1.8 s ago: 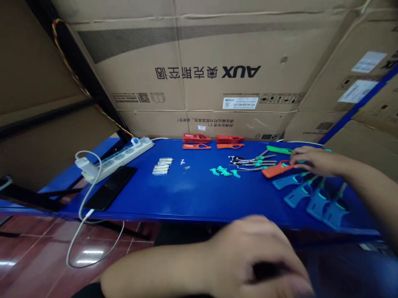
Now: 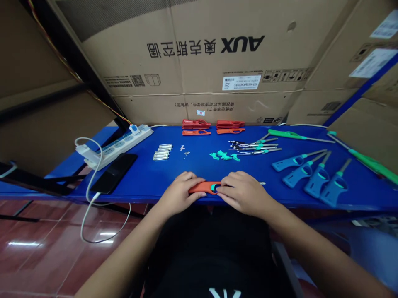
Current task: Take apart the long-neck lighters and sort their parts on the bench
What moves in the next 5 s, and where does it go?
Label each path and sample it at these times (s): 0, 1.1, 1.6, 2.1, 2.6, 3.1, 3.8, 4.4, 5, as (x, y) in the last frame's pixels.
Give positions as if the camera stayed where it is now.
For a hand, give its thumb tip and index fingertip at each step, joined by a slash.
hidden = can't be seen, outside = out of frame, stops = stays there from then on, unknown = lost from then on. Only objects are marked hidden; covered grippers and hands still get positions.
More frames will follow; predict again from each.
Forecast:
orange long-neck lighter body: (206, 188) (198, 184) (191, 185) (193, 182) (190, 185) (199, 183) (201, 176) (201, 169) (204, 169)
orange lighter cover half: hidden hidden hidden hidden hidden hidden (201, 179) (218, 173) (223, 129)
teal lighter trigger: (213, 188) hidden hidden hidden hidden (212, 183) (210, 175) (210, 168) (211, 170)
metal lighter neck with teal collar and wires: (260, 184) (250, 174) (252, 176) (246, 175) (241, 175) hidden hidden hidden (246, 158)
left hand: (206, 192)/(206, 180) (189, 192)/(192, 182) (188, 192)/(190, 185) (187, 191)/(188, 182) (186, 191)/(188, 182) (188, 192)/(190, 183) (188, 178)/(189, 172) (189, 166)/(187, 168) (194, 134)/(194, 136)
right hand: (221, 193)/(218, 191) (207, 188)/(206, 185) (200, 189)/(198, 186) (202, 187)/(197, 182) (202, 187)/(195, 182) (204, 189)/(200, 180) (209, 170)/(204, 169) (212, 178)/(209, 180) (232, 130)/(233, 133)

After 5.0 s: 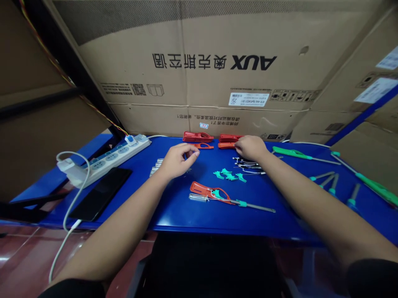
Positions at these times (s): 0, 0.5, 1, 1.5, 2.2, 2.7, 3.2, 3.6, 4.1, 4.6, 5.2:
teal lighter trigger: (216, 194) (216, 193) (217, 191) (227, 174) hidden hidden hidden hidden hidden hidden hidden
clear lighter gas tank: (198, 198) (198, 198) (198, 198) (198, 198) (207, 201) (202, 196) (206, 191) (208, 193) (188, 193) (158, 187) (159, 188)
left hand: (199, 152)/(198, 154) (205, 190)/(211, 188) (203, 193)/(208, 193) (207, 193)/(204, 192) (208, 214)/(204, 203) (200, 202)/(197, 199) (205, 197)/(199, 196) (207, 199)/(201, 199) (190, 197)/(187, 199) (158, 187)/(160, 191) (160, 191)/(161, 188)
right hand: (237, 146)/(237, 149) (223, 188)/(225, 189) (228, 195)/(227, 199) (232, 177)/(230, 178) (220, 201)/(220, 203) (219, 202)/(219, 200) (216, 192)/(219, 197) (218, 196)/(224, 201) (214, 197)/(213, 203) (183, 162)/(183, 165) (230, 175)/(225, 174)

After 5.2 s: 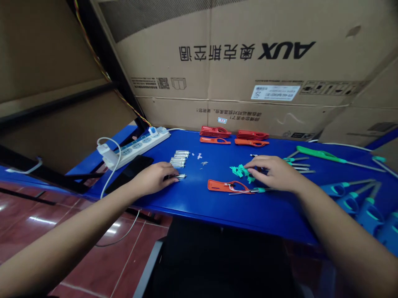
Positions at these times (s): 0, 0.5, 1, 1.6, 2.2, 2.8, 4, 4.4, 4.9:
orange long-neck lighter body: (226, 187) (226, 187) (233, 187) (236, 189) (219, 161) (217, 138) stops
metal lighter neck with teal collar and wires: (261, 190) (261, 190) (266, 191) (281, 171) (284, 166) (290, 172) (290, 172) hidden hidden
green long-neck lighter body: (321, 155) (321, 155) (321, 155) (321, 155) (321, 155) (321, 155) (323, 154) (300, 159) outside
left hand: (179, 180)/(179, 177) (179, 174)/(181, 174) (225, 185)/(230, 181) (233, 193)/(237, 182) (214, 166)/(218, 158) (211, 143)/(211, 139) (233, 147)/(229, 144) (245, 192)/(250, 176) outside
right hand: (249, 170)/(243, 169) (255, 180)/(250, 182) (260, 194)/(257, 195) (272, 173)/(268, 173) (283, 169)/(281, 167) (347, 196)/(335, 191) (334, 158)/(338, 160) (330, 173)/(329, 167) outside

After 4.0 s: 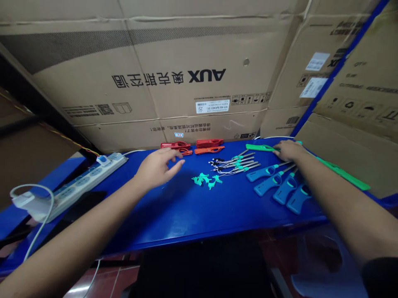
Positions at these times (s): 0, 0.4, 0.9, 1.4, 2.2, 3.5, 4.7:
green long-neck lighter body: (262, 148) (241, 160) outside outside outside (190, 181) (186, 216)
left hand: (182, 162)/(181, 160) (191, 205)/(193, 188) outside outside outside (190, 177)/(196, 178) (185, 224)/(193, 212)
right hand: (270, 150)/(273, 151) (261, 165)/(262, 160) outside outside (227, 287)/(219, 271) (197, 196)/(193, 196) (208, 217)/(205, 215)

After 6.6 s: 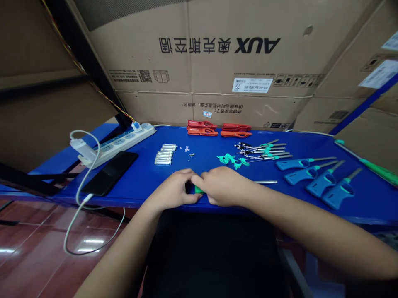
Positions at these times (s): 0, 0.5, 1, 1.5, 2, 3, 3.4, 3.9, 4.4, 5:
green long-neck lighter body: (200, 190) (206, 186) (208, 187) (207, 184) (213, 176) (211, 172) (212, 173) (209, 173) (201, 174) (201, 174)
clear lighter gas tank: hidden hidden hidden hidden hidden (207, 178) (210, 176) (198, 171) (198, 185) (190, 194)
left hand: (198, 195)/(198, 188) (199, 196)/(201, 186) (200, 194)/(203, 183) (200, 194)/(204, 177) (199, 175)/(200, 173) (205, 182)/(204, 176) (204, 179)/(206, 176) (193, 174)/(194, 173) (194, 186)/(196, 186) (188, 191)/(199, 190)
right hand: (208, 192)/(198, 184) (210, 192)/(212, 183) (211, 193)/(214, 183) (211, 189)/(211, 179) (232, 174)/(224, 167) (218, 178)/(214, 176) (219, 177)/(216, 178) (219, 178)/(219, 179) (203, 187)/(204, 184) (203, 195)/(203, 196)

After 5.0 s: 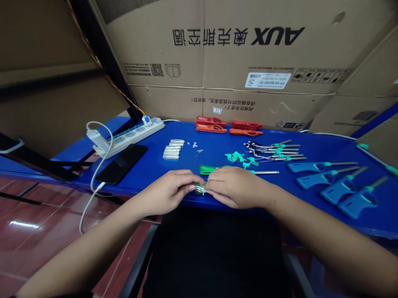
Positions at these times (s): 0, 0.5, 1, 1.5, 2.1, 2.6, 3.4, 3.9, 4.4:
green long-neck lighter body: (210, 170) (210, 170) (210, 170) (210, 170) (217, 168) stops
clear lighter gas tank: (199, 189) (195, 193) (167, 168) (169, 157) (169, 157) (169, 157) hidden hidden hidden
pile of teal triggers: (241, 159) (241, 159) (241, 159) (241, 159) (241, 159) (241, 159) (250, 161) (232, 152) (228, 151)
left hand: (195, 186)/(206, 186) (196, 193)/(207, 194) (174, 170)/(178, 166) (187, 161)/(189, 156) (214, 172)/(217, 168) (213, 173)/(218, 168) (246, 165)/(251, 167) (231, 151)/(230, 152) (214, 171)/(216, 168)
right hand: (210, 192)/(209, 193) (206, 194)/(211, 198) (199, 145)/(199, 148) (197, 142)/(196, 141) (228, 172)/(229, 175) (241, 155)/(240, 157) (270, 136)/(267, 141) (254, 164)/(251, 163) (251, 175)/(244, 174)

